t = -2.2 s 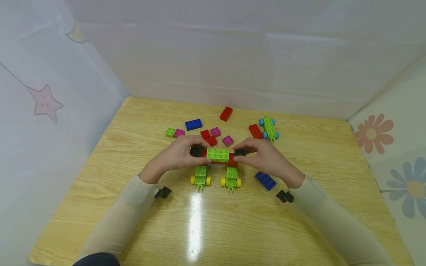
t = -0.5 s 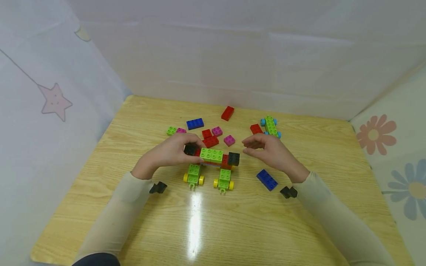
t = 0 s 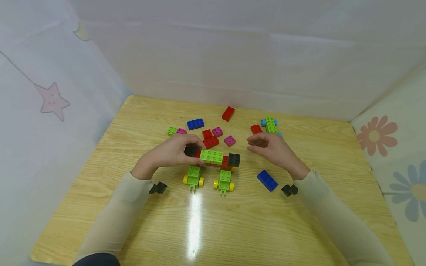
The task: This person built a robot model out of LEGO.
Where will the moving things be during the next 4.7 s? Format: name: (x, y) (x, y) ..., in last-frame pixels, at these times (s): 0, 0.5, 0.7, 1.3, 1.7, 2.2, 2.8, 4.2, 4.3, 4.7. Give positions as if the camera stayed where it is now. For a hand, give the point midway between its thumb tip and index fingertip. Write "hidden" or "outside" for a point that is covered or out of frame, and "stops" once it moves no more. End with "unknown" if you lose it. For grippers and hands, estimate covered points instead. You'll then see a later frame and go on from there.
blue 2x4 brick: (268, 180) (268, 180) (268, 180) (268, 180) (267, 181) (267, 180) (264, 175) (231, 142) (229, 142) (220, 145)
left hand: (199, 159) (199, 159) (198, 159) (199, 159) (199, 158) (198, 158) (198, 158) (199, 157) (199, 156) (198, 147)
right hand: (242, 145) (247, 145) (249, 149) (254, 166) (257, 174) (263, 185) (263, 179) (233, 144) (231, 144) (221, 146)

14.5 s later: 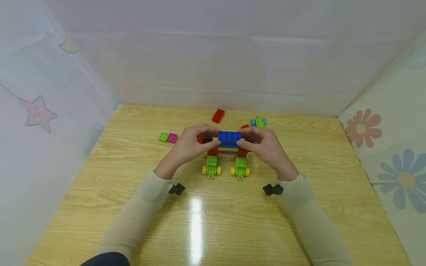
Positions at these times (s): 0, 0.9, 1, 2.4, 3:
LEGO robot model with yellow wheels: (228, 154) (227, 154) (228, 154) (209, 155) (203, 154)
blue 2x4 brick: (229, 146) (229, 146) (229, 146) (210, 147) (204, 146)
blue 2x4 brick: (229, 137) (229, 138) (229, 138) (209, 139) (202, 138)
left hand: (215, 138) (215, 140) (215, 140) (206, 141) (200, 139)
right hand: (233, 138) (231, 139) (231, 140) (212, 140) (226, 134)

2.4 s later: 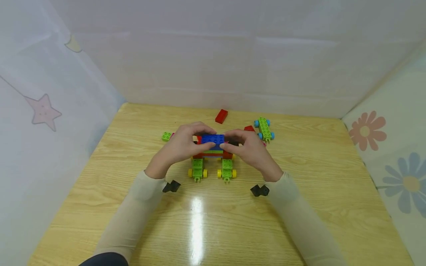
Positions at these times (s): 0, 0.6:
right hand: (216, 141) (230, 134)

